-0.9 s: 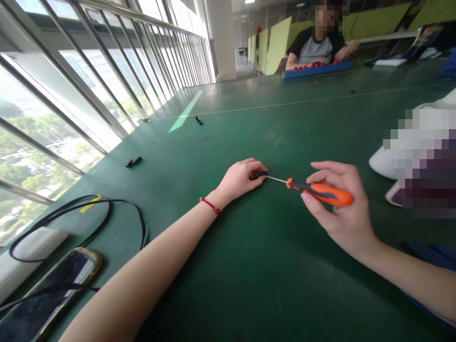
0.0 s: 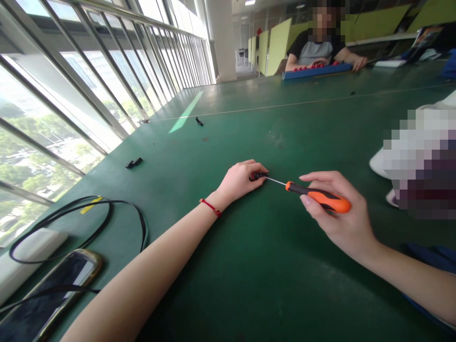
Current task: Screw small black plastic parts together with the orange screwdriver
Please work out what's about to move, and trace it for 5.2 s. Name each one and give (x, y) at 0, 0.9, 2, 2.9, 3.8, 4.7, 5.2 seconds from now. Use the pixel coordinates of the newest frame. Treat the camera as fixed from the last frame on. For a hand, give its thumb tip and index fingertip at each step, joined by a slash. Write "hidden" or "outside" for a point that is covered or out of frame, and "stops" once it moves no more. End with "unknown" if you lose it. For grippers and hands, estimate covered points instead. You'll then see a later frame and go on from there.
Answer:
orange and black screwdriver: (313, 194) (312, 193) (315, 193) (303, 187) (301, 190) (298, 193) (297, 195)
small black plastic part: (259, 176) (259, 174) (259, 173) (282, 190) (272, 192) (230, 170) (146, 172)
left hand: (263, 179)/(267, 176) (262, 174)/(261, 175) (262, 171)/(262, 173) (281, 195)/(279, 191) (271, 197)/(271, 195) (230, 176)/(229, 177) (155, 176)/(145, 178)
right hand: (300, 197)/(302, 183) (300, 192)/(295, 193) (302, 191)/(297, 192) (289, 198)/(288, 189) (289, 198)/(285, 191) (289, 202)/(283, 198) (289, 205)/(282, 200)

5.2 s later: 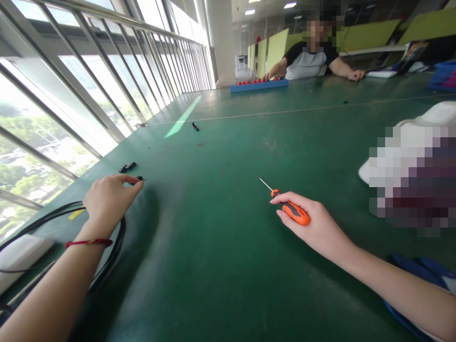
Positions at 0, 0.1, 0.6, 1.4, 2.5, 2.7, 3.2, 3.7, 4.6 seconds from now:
small black plastic part: (139, 179) (138, 183) (138, 187) (139, 187) (136, 185) (136, 184) (137, 184) (136, 184) (262, 207)
left hand: (147, 182)/(138, 184) (145, 186)/(136, 189) (136, 186)/(128, 187) (138, 187)/(130, 189) (138, 188)/(137, 184) (139, 187)/(137, 183) (139, 185)/(141, 182) (139, 188)/(136, 184) (263, 211)/(269, 212)

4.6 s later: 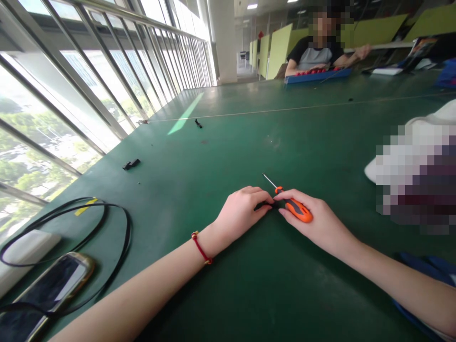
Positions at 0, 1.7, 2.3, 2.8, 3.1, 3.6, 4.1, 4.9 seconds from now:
orange and black screwdriver: (289, 201) (288, 202) (292, 199) (297, 196) (312, 199) (334, 181) (287, 165) (287, 166)
right hand: (282, 211)/(275, 202) (282, 214)/(274, 205) (284, 211)/(277, 201) (290, 207)/(283, 195) (296, 203)/(293, 198) (307, 183)/(304, 184) (274, 159)/(291, 156) (273, 164)/(289, 162)

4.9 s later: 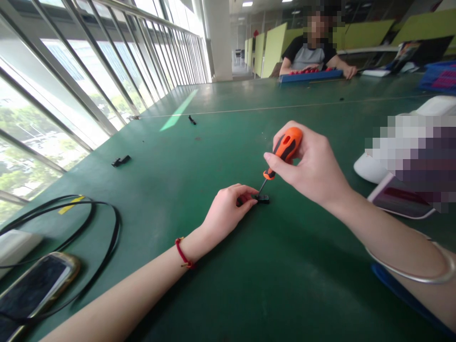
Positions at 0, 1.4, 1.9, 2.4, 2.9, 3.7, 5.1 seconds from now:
orange and black screwdriver: (279, 160) (269, 185) (269, 186) (269, 186) (274, 187) (272, 200) (271, 201)
left hand: (254, 201)/(259, 197) (249, 198)/(255, 195) (249, 198)/(255, 195) (248, 197)/(255, 193) (244, 189)/(245, 184) (256, 207)/(261, 202) (257, 212)/(271, 204)
right hand: (265, 159)/(281, 156) (268, 194)/(263, 191) (269, 193)/(264, 191) (269, 193)/(264, 191) (273, 196)/(268, 193) (271, 208)/(267, 207) (269, 208)/(265, 206)

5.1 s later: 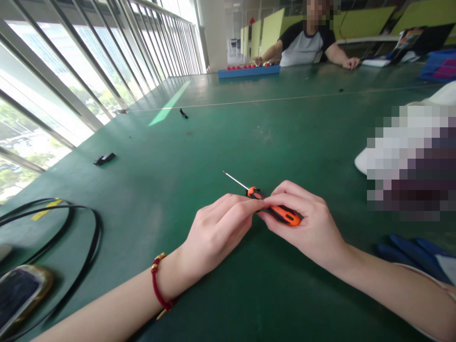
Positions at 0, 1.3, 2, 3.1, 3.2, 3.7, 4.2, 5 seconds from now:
orange and black screwdriver: (266, 203) (267, 199) (269, 193) (267, 193) (267, 193) (268, 191) (276, 184) (276, 180)
left hand: (251, 217)/(266, 209) (257, 223)/(273, 209) (258, 213)/(263, 189) (250, 205)/(250, 205) (249, 205)/(249, 205) (251, 204)/(250, 203) (253, 201)/(255, 188) (253, 193)/(257, 190)
right hand: (264, 212)/(260, 209) (265, 206)/(263, 205) (267, 201)/(264, 199) (272, 202)/(257, 199) (272, 202)/(256, 199) (272, 201)/(258, 196) (272, 193)/(268, 189) (273, 187)/(269, 184)

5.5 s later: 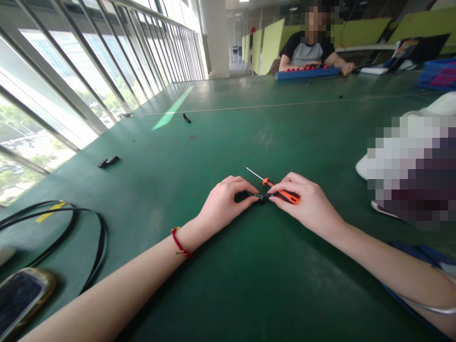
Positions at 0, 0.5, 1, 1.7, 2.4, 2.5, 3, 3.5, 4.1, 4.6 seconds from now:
orange and black screwdriver: (276, 188) (276, 188) (276, 186) (272, 187) (284, 179) (285, 180) (280, 184) (279, 185) (279, 185) (288, 187)
small black plastic part: (260, 198) (262, 197) (259, 193) (258, 196) (244, 189) (214, 171) (166, 175) (127, 178) (128, 178) (184, 168)
left hand: (257, 199)/(259, 197) (258, 200)/(260, 197) (255, 197)/(252, 190) (259, 199)/(259, 197) (241, 193)/(243, 193) (213, 179)/(215, 178) (136, 176)/(129, 178) (128, 177)/(120, 178) (132, 179)/(122, 180) (186, 173)/(183, 171)
right hand: (273, 198)/(269, 195) (273, 197)/(269, 195) (274, 195)/(270, 193) (272, 199)/(268, 195) (279, 193)/(277, 180) (280, 193)/(276, 181) (277, 194)/(273, 185) (276, 195)/(273, 186) (277, 195)/(273, 187) (279, 194)/(281, 187)

